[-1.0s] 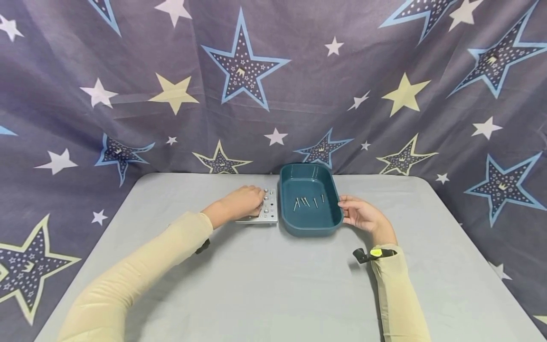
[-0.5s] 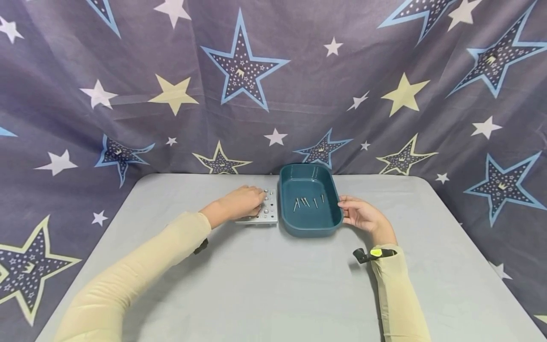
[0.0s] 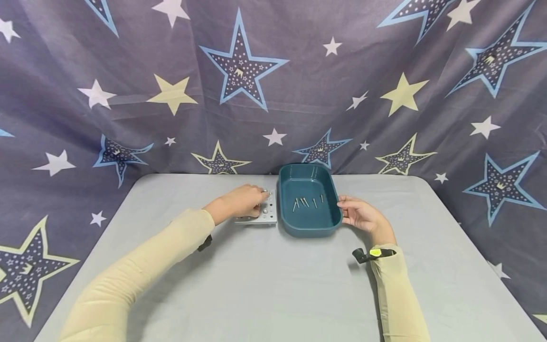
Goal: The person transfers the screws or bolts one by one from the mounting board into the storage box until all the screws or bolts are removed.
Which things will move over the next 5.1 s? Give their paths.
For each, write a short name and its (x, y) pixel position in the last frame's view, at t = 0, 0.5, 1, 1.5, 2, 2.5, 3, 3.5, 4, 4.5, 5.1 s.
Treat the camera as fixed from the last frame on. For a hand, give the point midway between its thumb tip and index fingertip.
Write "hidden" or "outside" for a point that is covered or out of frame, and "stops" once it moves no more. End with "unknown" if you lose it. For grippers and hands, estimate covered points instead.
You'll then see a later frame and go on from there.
small silver screw: hidden (259, 207) (260, 208) (260, 207) (260, 202) (261, 198) (271, 189) (289, 179) (304, 174) (310, 175) (310, 182)
left hand: (254, 204) (251, 206) (251, 206) (252, 206) (252, 200) (252, 197) (261, 188) (279, 177) (294, 172) (299, 172) (301, 180)

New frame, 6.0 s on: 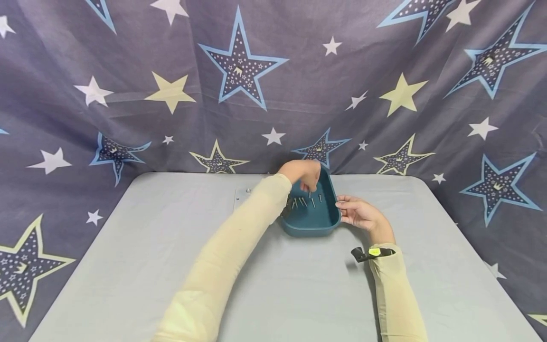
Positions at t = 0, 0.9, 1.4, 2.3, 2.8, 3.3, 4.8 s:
left hand: (304, 188) (301, 194) (300, 198) (299, 197) (300, 196) (299, 195) (301, 191)

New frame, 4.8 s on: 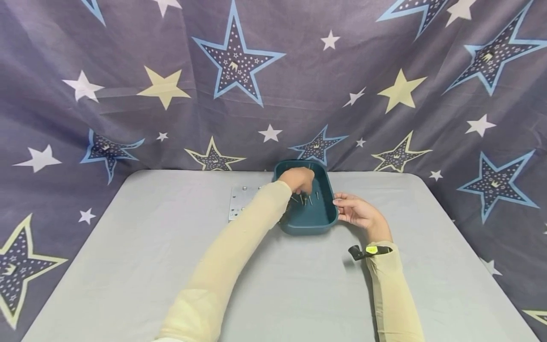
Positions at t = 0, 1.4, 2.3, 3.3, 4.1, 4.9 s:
left hand: (299, 189) (288, 181) (262, 183) (259, 191) (260, 185) (262, 182)

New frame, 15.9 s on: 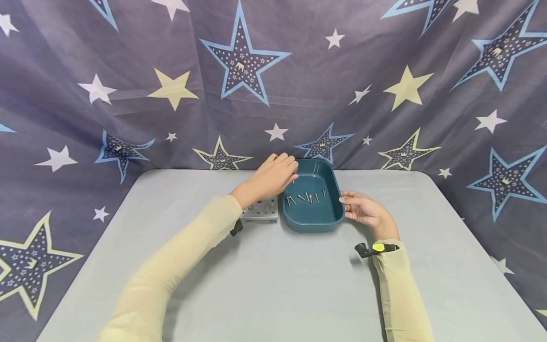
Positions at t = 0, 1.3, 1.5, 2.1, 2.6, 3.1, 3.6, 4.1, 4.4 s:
small silver screw: (293, 181) (321, 174) (323, 175) (323, 182) (318, 190) (315, 192) (312, 194) (303, 194) (298, 194)
left hand: (288, 174) (320, 161) (321, 163) (317, 178) (311, 186) (310, 189) (308, 190) (297, 186) (291, 188)

